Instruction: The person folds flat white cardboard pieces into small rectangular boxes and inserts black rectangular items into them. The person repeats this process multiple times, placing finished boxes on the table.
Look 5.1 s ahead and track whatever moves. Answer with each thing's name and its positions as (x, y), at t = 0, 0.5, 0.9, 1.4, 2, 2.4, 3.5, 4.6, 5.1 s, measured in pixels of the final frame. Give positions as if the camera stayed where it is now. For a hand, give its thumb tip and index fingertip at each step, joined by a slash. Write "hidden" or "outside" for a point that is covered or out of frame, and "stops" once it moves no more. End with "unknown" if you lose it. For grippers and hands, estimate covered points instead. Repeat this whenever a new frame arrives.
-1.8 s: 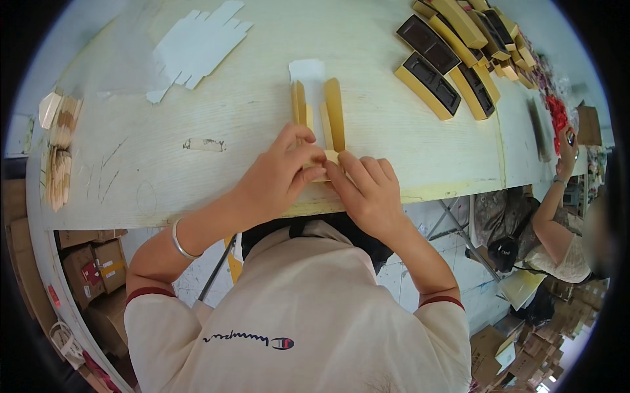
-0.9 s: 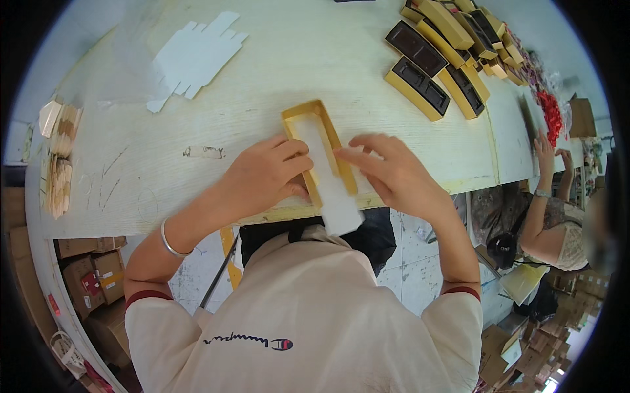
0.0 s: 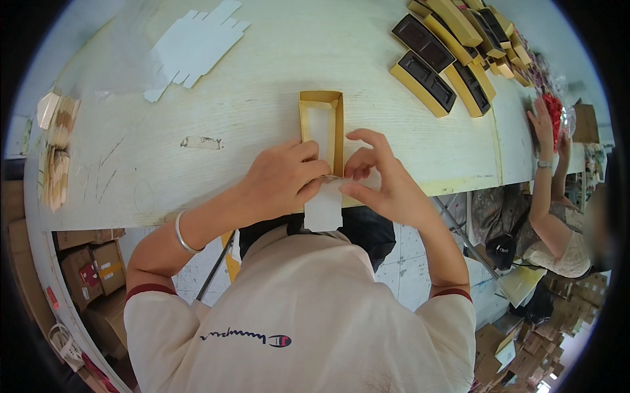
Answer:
gold cardboard box: (322, 136) (317, 134) (318, 128) (314, 136) (300, 132) (298, 127) (307, 120) (307, 147) (304, 129)
black plastic tray insert: hidden hidden hidden hidden outside outside (351, 220) (311, 137) (305, 125)
left hand: (316, 179)/(321, 174) (320, 178)/(318, 170) (316, 177)/(312, 165) (298, 187)/(286, 167) (276, 162)/(274, 115) (276, 157)/(275, 101) (281, 152)/(287, 100) (274, 152)/(304, 103) (309, 168)/(312, 95)
right hand: (344, 192)/(343, 163) (335, 175)/(343, 158) (331, 178)/(325, 165) (359, 109)/(356, 89) outside outside (333, 258)/(325, 251) (346, 174)/(327, 126) (348, 151)/(328, 126)

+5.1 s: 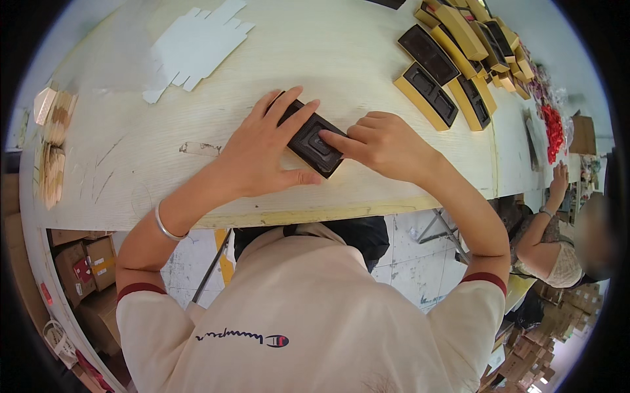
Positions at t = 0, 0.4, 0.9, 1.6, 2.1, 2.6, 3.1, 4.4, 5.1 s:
gold cardboard box: (306, 140) (302, 139) (373, 97) (386, 91) stops
gold cardboard box: (198, 48) (198, 48) (198, 48) (287, 125) (287, 118) (303, 166) (306, 179) (282, 170) (293, 153)
black plastic tray insert: (308, 136) (304, 135) (377, 90) (394, 87) stops
left hand: (309, 179)/(316, 106) (312, 169)/(317, 107) (265, 92)/(248, 46) (275, 162)/(280, 150) (272, 157)/(267, 150) (286, 150)/(286, 119) (289, 143)/(308, 134) (256, 178)/(276, 148) (276, 199)/(280, 184)
right hand: (349, 163)/(330, 137) (328, 202)/(325, 138) (388, 122)/(389, 89) (330, 166)/(322, 151) (308, 158)/(312, 153) (288, 179)/(280, 163) (337, 215)/(337, 203) (332, 186)/(307, 173) (312, 193)/(316, 184)

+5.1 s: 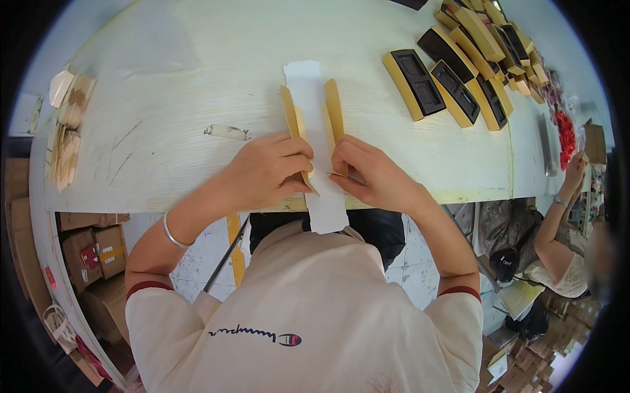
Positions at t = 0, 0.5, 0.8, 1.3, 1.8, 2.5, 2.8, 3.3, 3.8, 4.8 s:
gold cardboard box: (317, 142) (316, 140) (318, 139) (316, 132) (333, 136) (323, 154) (320, 152) (320, 140) (321, 139) (323, 134)
left hand: (299, 187)/(304, 171) (308, 186)/(308, 182) (312, 188)/(309, 185) (309, 172)/(312, 151) (299, 178)/(302, 166) (303, 202)/(308, 173) (312, 199)/(308, 185) (318, 187)/(315, 184) (315, 178)/(324, 145) (309, 180)/(295, 165)
right hand: (336, 181)/(341, 172) (331, 206)/(321, 173) (331, 209)/(322, 193) (328, 186)/(329, 171) (344, 175)/(336, 157) (357, 199)/(346, 181) (340, 189)/(346, 180) (349, 211)/(339, 189) (336, 174)/(341, 156) (401, 59)/(396, 38)

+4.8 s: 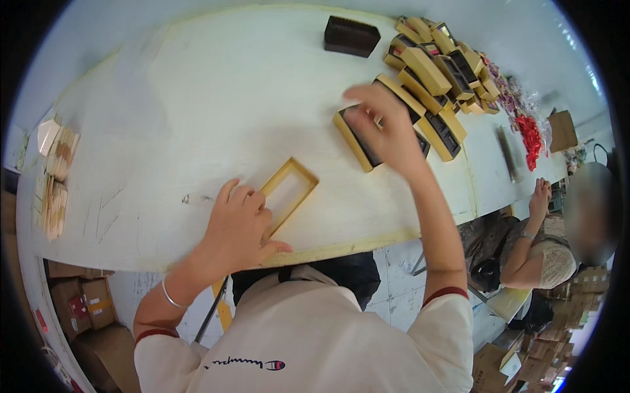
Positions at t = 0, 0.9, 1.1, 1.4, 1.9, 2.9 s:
gold cardboard box: (285, 196) (288, 191) (288, 192) (291, 204) (307, 205) (298, 202)
black plastic tray insert: (352, 29) (338, 75) (340, 187) (334, 197) (310, 197) (301, 196)
left hand: (278, 238)/(264, 226) (268, 219)/(264, 161) (273, 217)/(278, 158) (281, 217)/(298, 169) (286, 219)/(295, 171) (293, 224)/(310, 169)
right hand: (347, 120)/(341, 102) (371, 55)/(347, 62) (336, 176)/(347, 191) (318, 186)/(356, 194) (347, 223)/(332, 190) (333, 223)/(314, 196)

